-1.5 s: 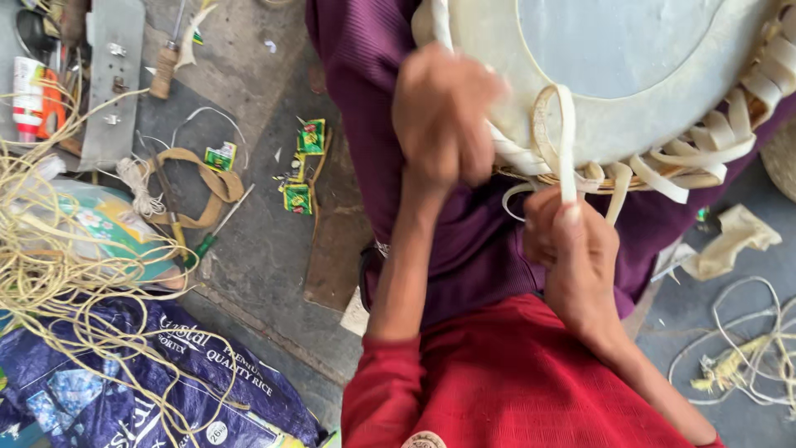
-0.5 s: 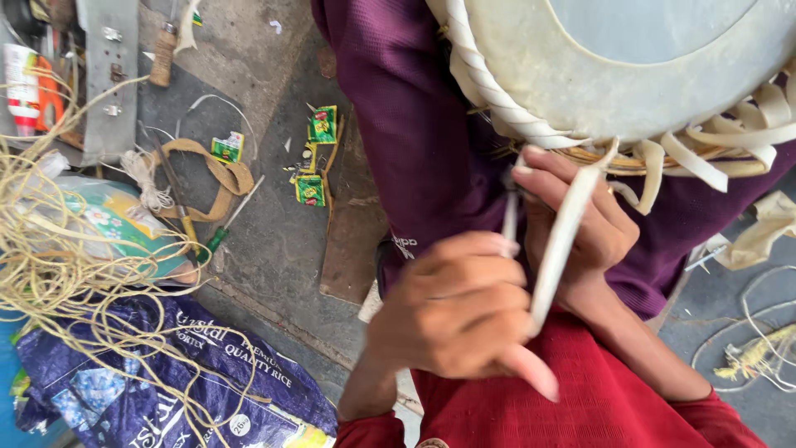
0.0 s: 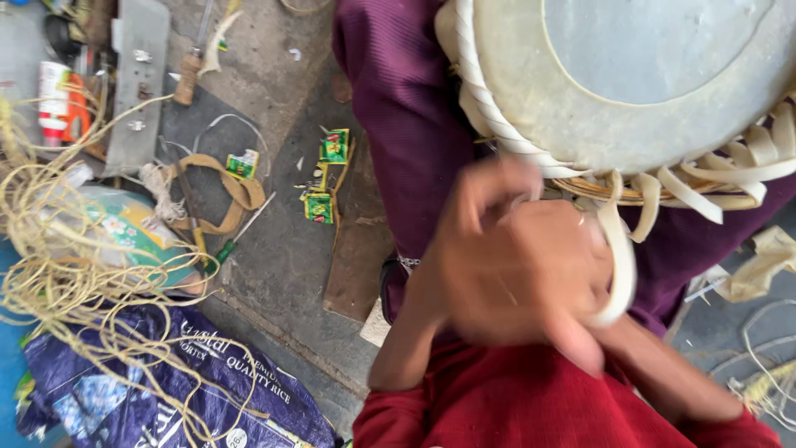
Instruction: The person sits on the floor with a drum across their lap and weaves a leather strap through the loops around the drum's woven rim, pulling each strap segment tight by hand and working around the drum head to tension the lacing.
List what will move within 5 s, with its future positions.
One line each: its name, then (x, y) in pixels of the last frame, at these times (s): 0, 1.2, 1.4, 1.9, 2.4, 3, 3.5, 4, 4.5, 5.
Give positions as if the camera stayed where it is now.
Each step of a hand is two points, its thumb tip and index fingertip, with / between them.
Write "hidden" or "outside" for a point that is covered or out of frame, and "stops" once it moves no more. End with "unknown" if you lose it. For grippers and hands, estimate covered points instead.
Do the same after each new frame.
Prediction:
hand drum with woven rim: (628, 62) (613, 66) (617, 50) (647, 83) (633, 108) (634, 44) (619, 48) (619, 47) (646, 72) (631, 103)
white leather strap: (619, 268) (621, 264) (624, 260) (569, 188) (587, 194) (574, 167) (588, 171) (554, 174) (555, 222) (578, 237)
flat metal knife: hidden hidden hidden hidden hidden (549, 261) (541, 242) (552, 264) hidden hidden
left hand: (558, 249)/(568, 239) (523, 257)/(528, 260) (506, 177)/(522, 167) (491, 118)/(520, 130) (490, 117)/(516, 134) (496, 132)/(498, 120) (487, 138)/(501, 132) (478, 141)/(490, 137) (605, 281)/(612, 241) (603, 276)/(603, 272)
right hand: (515, 263)/(514, 246) (500, 228)/(500, 196) (506, 223)/(506, 205) (583, 230)/(562, 243) (617, 247)/(583, 273) (593, 227)/(553, 249) (612, 243)/(555, 270) (584, 228)/(553, 262) (584, 271)/(576, 295) (601, 287)/(574, 306)

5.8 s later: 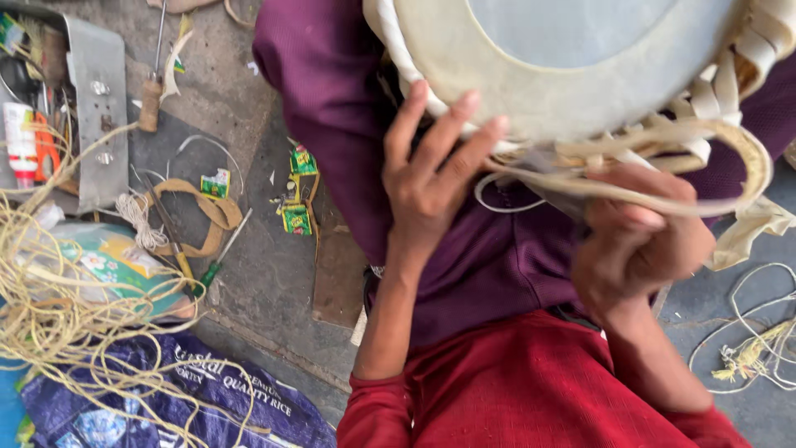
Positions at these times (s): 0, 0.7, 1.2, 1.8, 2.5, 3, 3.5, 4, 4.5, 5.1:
hand drum with woven rim: (578, 50) outside (559, 4) (552, 7) (558, 34) stops
white leather strap: (734, 187) (537, 262) (585, 167) (604, 193) (594, 198) (529, 174) (510, 180) (437, 215) (503, 193) (504, 190)
flat metal knife: (560, 193) (687, 273) (633, 231) (675, 209) (653, 257) (622, 307) (577, 218) (595, 198) (671, 173) hidden
left hand: (490, 145)/(498, 124) (448, 284)/(435, 253) (521, 206)/(469, 148) (605, 151)/(598, 138) (544, 210)/(529, 183) (529, 217)/(527, 216) (462, 240)/(456, 232) (379, 258)/(347, 251) (534, 230)/(516, 192) (495, 285)/(486, 263)
right hand: (642, 213)/(623, 183) (702, 244)/(711, 248) (602, 202)/(629, 196) (656, 165)/(664, 163) (633, 228)/(617, 234) (598, 250)/(582, 237) (540, 189)/(561, 182) (574, 184)/(583, 174) outside/(741, 175) (633, 182)/(621, 185)

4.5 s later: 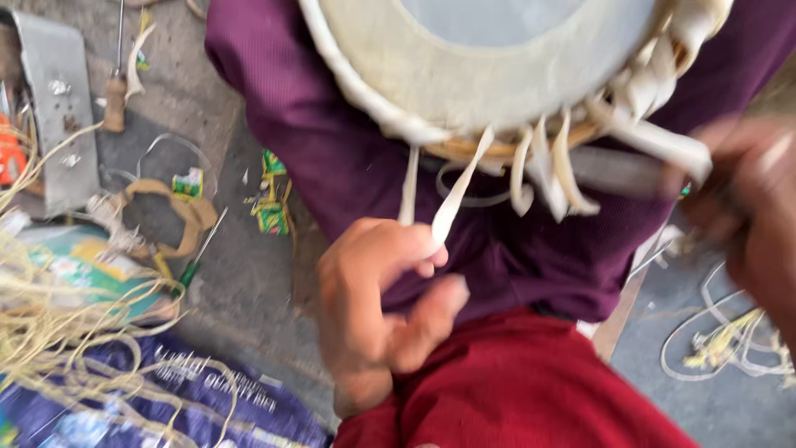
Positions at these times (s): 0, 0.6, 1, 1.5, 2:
hand drum with woven rim: (504, 47) (504, 47) (504, 47) (504, 47) (516, 32)
white leather strap: (458, 199) (460, 196) (682, 200) (634, 231) (688, 152)
flat metal knife: (628, 174) hidden hidden hidden (647, 217)
left hand: (474, 243)/(452, 208) (449, 292)/(437, 272) (483, 173)/(466, 155) (401, 196)/(377, 171) (445, 122)/(421, 76)
right hand: (758, 157)/(693, 177) (585, 187)/(576, 189) (739, 364)/(713, 364) (629, 341)/(602, 307) (704, 256)/(680, 264)

